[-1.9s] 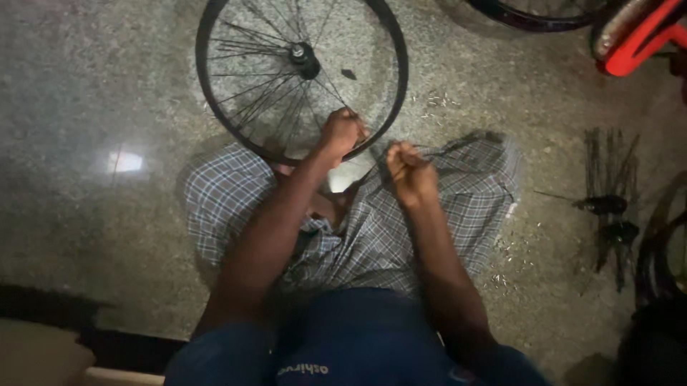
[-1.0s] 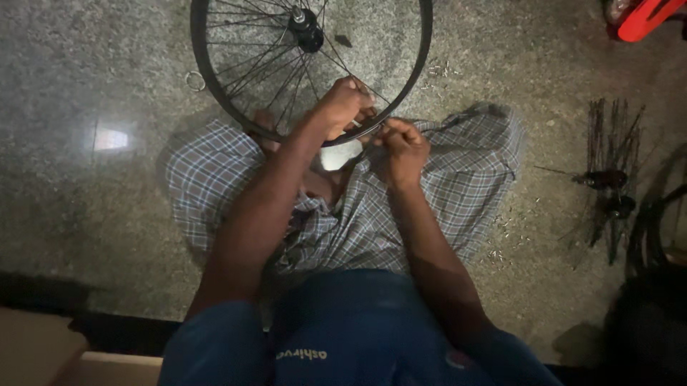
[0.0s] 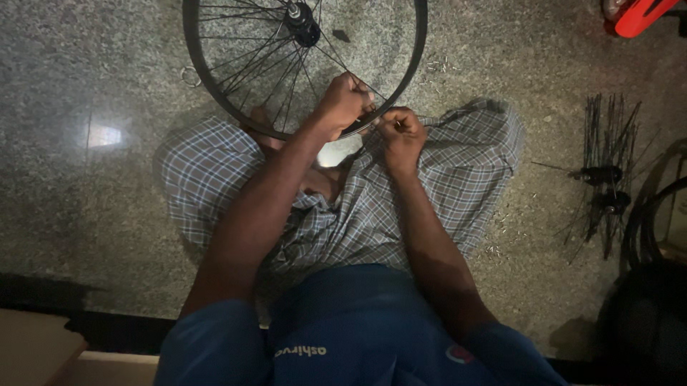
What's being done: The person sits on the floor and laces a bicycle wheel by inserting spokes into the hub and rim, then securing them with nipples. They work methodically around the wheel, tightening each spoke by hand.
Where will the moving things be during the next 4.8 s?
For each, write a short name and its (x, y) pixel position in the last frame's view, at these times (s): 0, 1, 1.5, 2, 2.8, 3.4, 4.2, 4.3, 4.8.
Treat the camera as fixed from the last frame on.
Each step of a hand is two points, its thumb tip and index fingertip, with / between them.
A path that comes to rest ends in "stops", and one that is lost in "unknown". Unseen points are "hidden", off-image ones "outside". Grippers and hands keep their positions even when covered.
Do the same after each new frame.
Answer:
left hand: (373, 93)/(367, 91) (371, 103)/(368, 108) (373, 96)/(362, 103) (371, 98)/(368, 104) (373, 94)/(365, 100) (367, 100)/(363, 110) (351, 99)/(350, 106) (353, 103)/(349, 103) (363, 90)/(357, 94)
right hand: (379, 121)/(387, 120) (375, 119)/(383, 114) (377, 115)/(383, 112) (375, 115)/(382, 113) (374, 114)/(381, 113) (386, 111)/(391, 100) (375, 110)/(379, 120) (410, 103)/(407, 106) (418, 106)/(417, 101)

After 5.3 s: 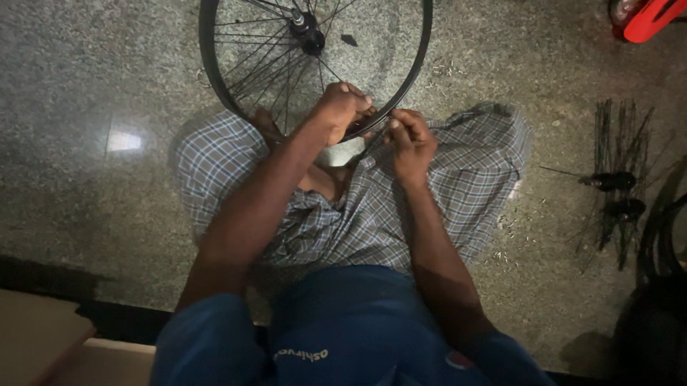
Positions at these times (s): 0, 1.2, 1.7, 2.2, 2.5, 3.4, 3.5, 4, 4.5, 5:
left hand: (370, 98)/(367, 100) (368, 103)/(365, 103) (363, 110)/(347, 106) (370, 109)/(369, 107) (383, 105)/(382, 106) (381, 112)/(383, 120) stops
right hand: (395, 123)/(395, 117) (376, 126)/(382, 127) (369, 129)/(379, 126) (384, 125)/(389, 122) (390, 127)/(393, 121) (384, 130)/(390, 122) stops

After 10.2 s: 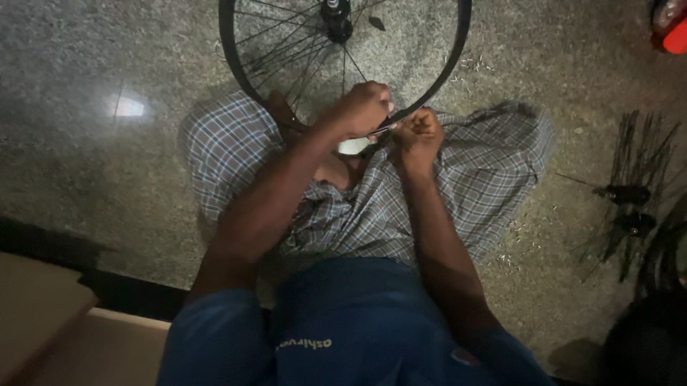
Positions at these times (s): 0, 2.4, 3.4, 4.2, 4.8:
left hand: (389, 106)/(384, 112) (385, 44)/(389, 39) (400, 101)/(390, 107) (396, 103)/(389, 110) (389, 101)/(389, 100)

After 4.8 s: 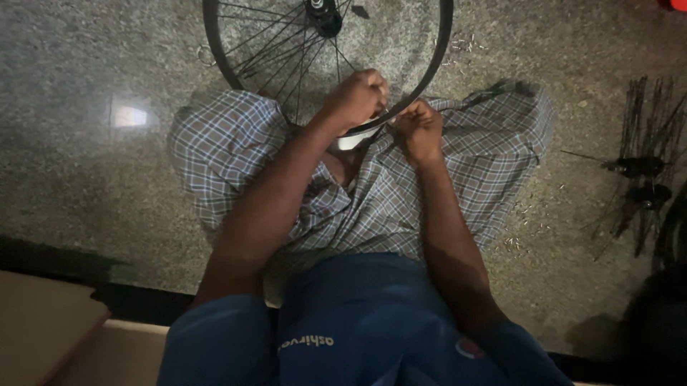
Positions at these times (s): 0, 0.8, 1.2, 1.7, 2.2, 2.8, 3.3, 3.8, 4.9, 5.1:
black spoked bicycle wheel: (326, 20) (322, 18) (329, 9) (328, 2) outside (335, 3) (335, 5) (336, 4) (324, 6) outside
left hand: (383, 97)/(383, 95) (389, 99)/(373, 107) (346, 102)/(344, 101) (343, 62)/(338, 64) (354, 54)/(354, 76) (352, 59)/(347, 59) (353, 58)/(347, 59) (352, 62)/(349, 59) (364, 99)/(362, 95) (373, 89)/(371, 84)
right hand: (394, 117)/(398, 114) (386, 120)/(390, 116) (391, 119)/(388, 117) (382, 40)/(387, 27) (383, 23)/(390, 24) outside outside (388, 44)/(390, 49) (439, 95)/(436, 84) (433, 101)/(432, 91)

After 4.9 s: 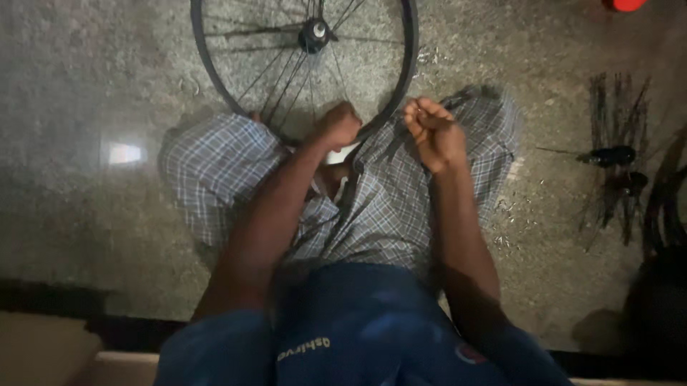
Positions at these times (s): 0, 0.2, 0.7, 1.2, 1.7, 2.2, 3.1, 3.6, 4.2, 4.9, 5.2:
black spoked bicycle wheel: (311, 36) (313, 29) (308, 39) stops
left hand: (355, 118)/(353, 114) (363, 108)/(360, 103) (373, 100)/(368, 98) (373, 89)/(373, 94) (375, 90)/(374, 95) (369, 86)/(362, 88) (380, 100)/(373, 104) (380, 100)/(371, 107) (370, 95)/(366, 99) (378, 113)/(377, 117) (377, 108)/(373, 112)
right hand: (424, 109)/(421, 99) (420, 115)/(418, 106) (394, 121)/(392, 114) (388, 123)/(392, 121) (388, 119)/(393, 117) (388, 111)/(395, 109) (385, 116)/(393, 112) stops

